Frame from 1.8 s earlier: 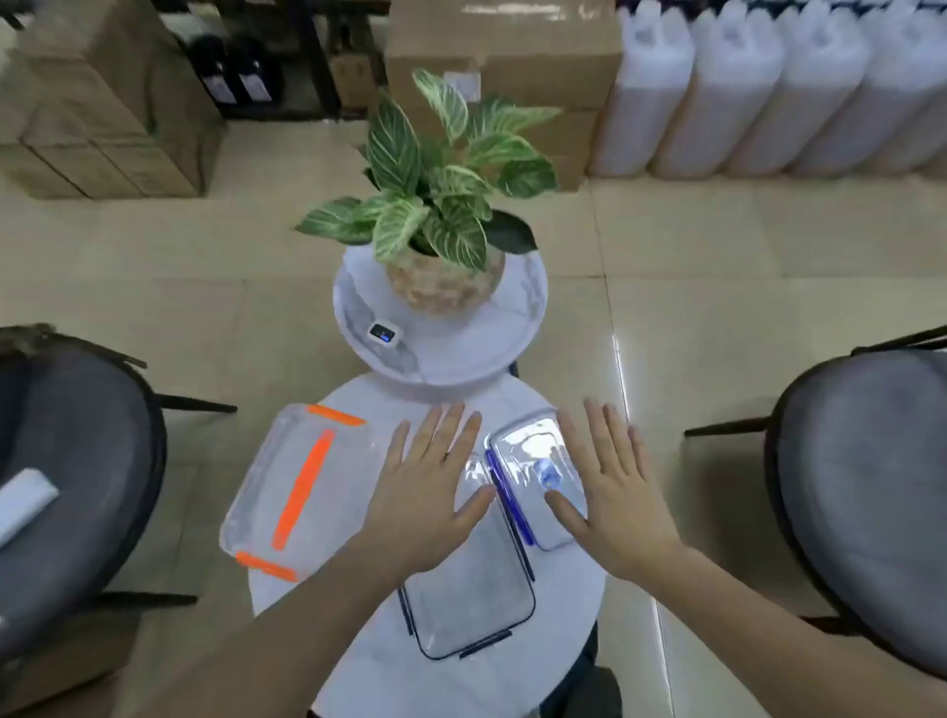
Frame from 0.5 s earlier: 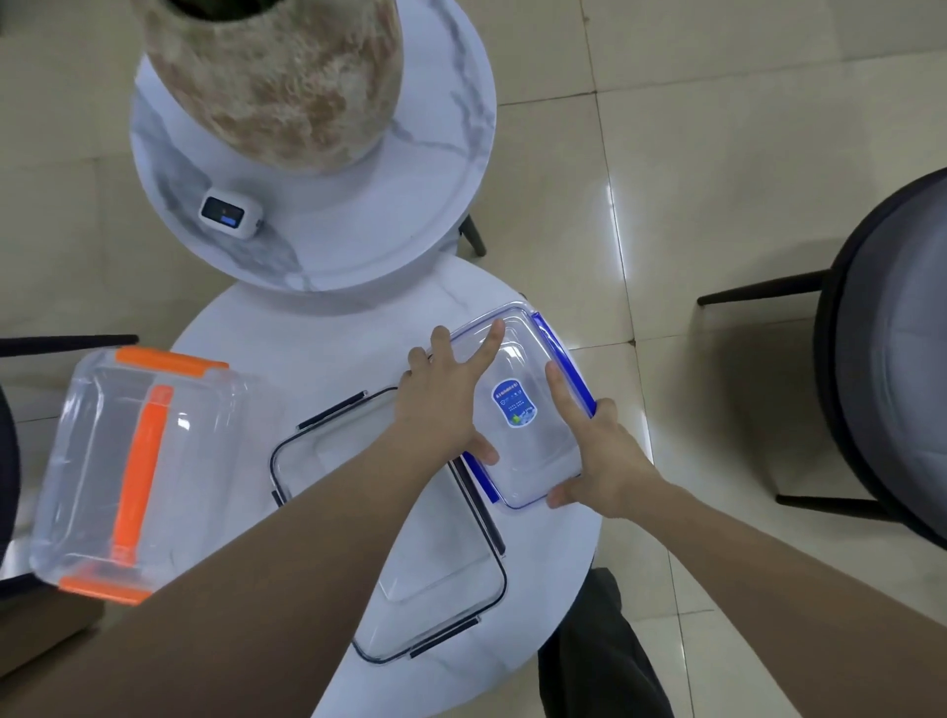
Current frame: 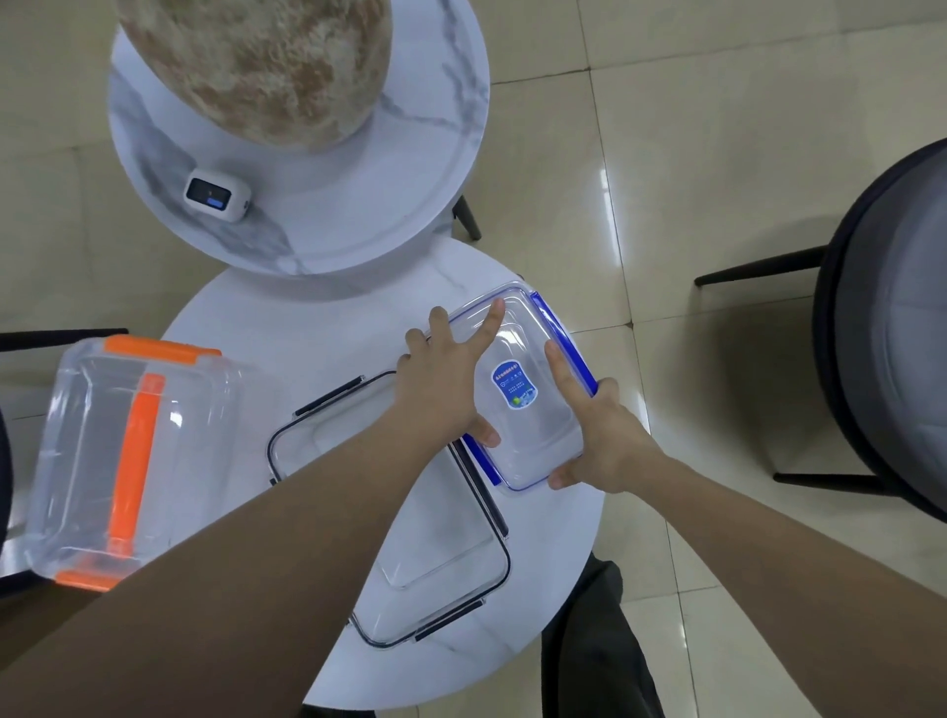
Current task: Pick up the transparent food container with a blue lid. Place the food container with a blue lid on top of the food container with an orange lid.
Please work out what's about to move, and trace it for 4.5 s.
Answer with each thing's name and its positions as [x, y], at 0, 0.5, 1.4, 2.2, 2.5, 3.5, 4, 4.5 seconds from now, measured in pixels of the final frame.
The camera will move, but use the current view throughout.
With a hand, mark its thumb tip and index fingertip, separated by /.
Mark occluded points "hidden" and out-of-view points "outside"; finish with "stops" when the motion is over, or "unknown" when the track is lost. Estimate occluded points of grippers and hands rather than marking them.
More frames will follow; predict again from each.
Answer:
clear food container with blue clips: [513, 386] [519, 389] [544, 418] [493, 449] [479, 453] [121, 487] [56, 500] [51, 484]
left hand: [498, 434]/[494, 300] [503, 440]/[497, 303] [454, 366]/[439, 348] [405, 445]/[403, 421] [385, 452]/[390, 433] outside/[66, 493] outside/[2, 530] [19, 577]/[72, 573]
right hand: [542, 475]/[553, 347] [550, 479]/[560, 352] [635, 519]/[594, 347] [576, 432]/[574, 404] [567, 438]/[561, 398] [205, 434]/[192, 429] [128, 429]/[102, 435] [28, 355]/[61, 376]

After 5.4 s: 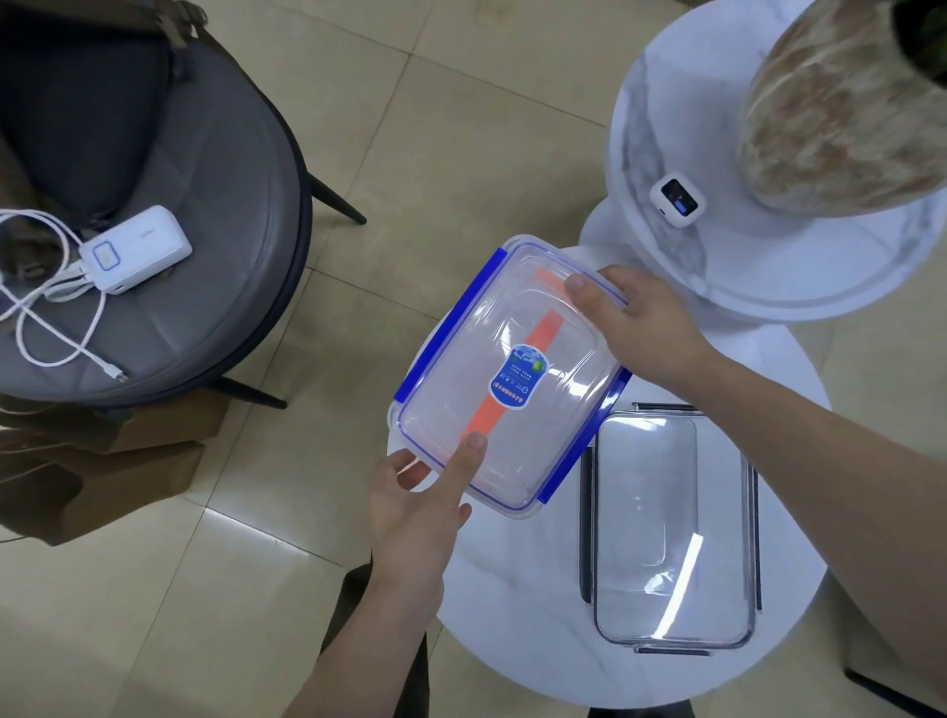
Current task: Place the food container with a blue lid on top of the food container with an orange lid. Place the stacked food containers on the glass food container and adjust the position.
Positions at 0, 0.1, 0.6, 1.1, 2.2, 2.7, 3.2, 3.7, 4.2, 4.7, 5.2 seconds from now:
clear food container with blue clips: [518, 376] [515, 376] [511, 380] [511, 380] [488, 437] [545, 402] [830, 500] [881, 597] [858, 587] [855, 584] [828, 564]
clear container with orange handle: [511, 382] [511, 382] [508, 384] [510, 383] [489, 433] [522, 398] [741, 473] [784, 552] [771, 547] [771, 546] [751, 535]
left hand: [484, 437]/[429, 432] [480, 442]/[439, 436] [481, 445]/[438, 433] [480, 449]/[431, 441] [420, 485]/[412, 452] [439, 453]/[422, 386] [726, 515]/[656, 447] [804, 585]/[717, 523] [793, 574]/[691, 502] [794, 561]/[683, 495] [619, 436]/[625, 434]
right hand: [573, 274]/[587, 313] [569, 276]/[582, 311] [567, 279]/[576, 312] [569, 282]/[581, 318] [568, 375]/[573, 359] [717, 338]/[679, 332] outside outside outside outside outside

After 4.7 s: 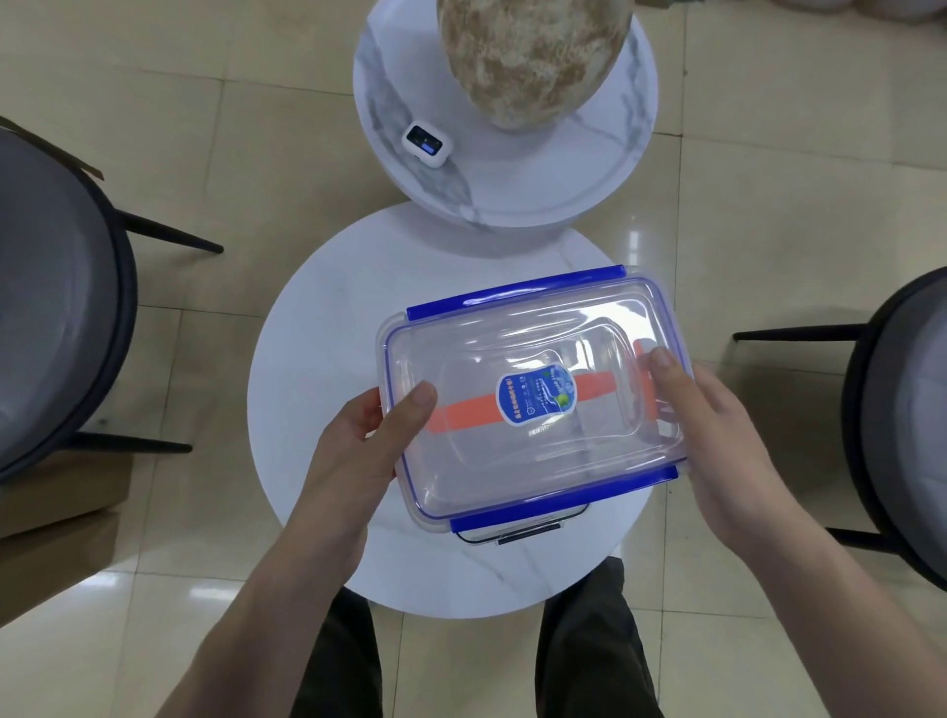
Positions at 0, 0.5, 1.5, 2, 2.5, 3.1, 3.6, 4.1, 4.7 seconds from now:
clear food container with blue clips: [536, 397] [538, 395] [538, 415] [524, 431] [513, 436] [500, 438] stops
clear container with orange handle: [524, 401] [524, 402] [525, 416] [516, 425] [509, 428] [499, 426] [500, 431] [501, 430] [509, 437]
left hand: [431, 382]/[425, 379] [323, 337]/[378, 345] [319, 424]/[395, 433] [355, 482]/[415, 485] [401, 464]/[420, 452] [414, 478]/[408, 445] [424, 482]/[412, 447] [421, 479]/[410, 443] [372, 496]/[379, 472]
right hand: [666, 353]/[636, 347] [740, 384]/[675, 380] [744, 328]/[650, 334] [693, 275]/[603, 292] [615, 369]/[579, 375] [600, 424]/[582, 406] [601, 433]/[587, 414] [598, 433]/[586, 415] [615, 490]/[601, 483]

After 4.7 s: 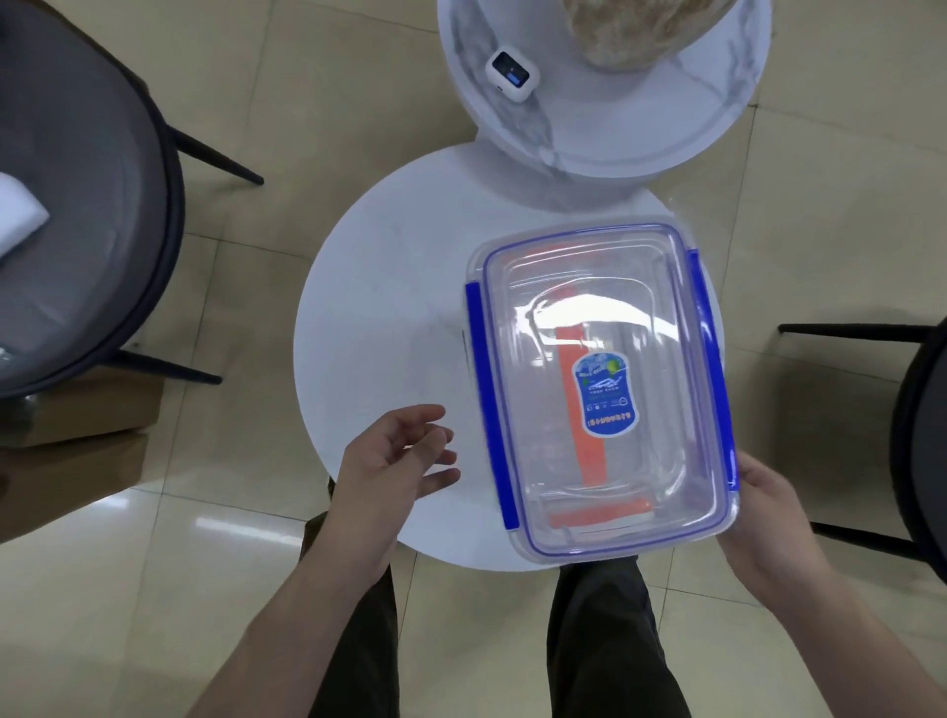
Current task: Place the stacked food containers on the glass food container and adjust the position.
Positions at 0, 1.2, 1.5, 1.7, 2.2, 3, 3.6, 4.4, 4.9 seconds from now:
clear food container with blue clips: [602, 392] [602, 392] [602, 392] [612, 397] [628, 400] [708, 365] [810, 301] [863, 251] [858, 252]
clear container with orange handle: [582, 391] [582, 391] [582, 391] [584, 400] [590, 402] [648, 364] [731, 312] [766, 277] [760, 276]
glass container with black clips: [541, 386] [541, 386] [541, 386] [543, 390] [543, 389] [599, 352] [667, 314] [697, 281] [699, 281]
left hand: [434, 438]/[442, 416] [459, 349]/[450, 355] [484, 342]/[465, 342] [482, 340]/[464, 338] [486, 341]/[473, 339] [535, 317]/[521, 316] [591, 278]/[579, 282] [622, 252]/[608, 260] [623, 256]/[607, 262]
right hand: [684, 461]/[671, 453] [490, 469]/[473, 474] [496, 472]/[481, 474] [497, 473]/[481, 476] [494, 473]/[481, 476] [563, 456]/[544, 451] [633, 405]/[618, 411] [674, 374]/[657, 386] [676, 373]/[659, 388]

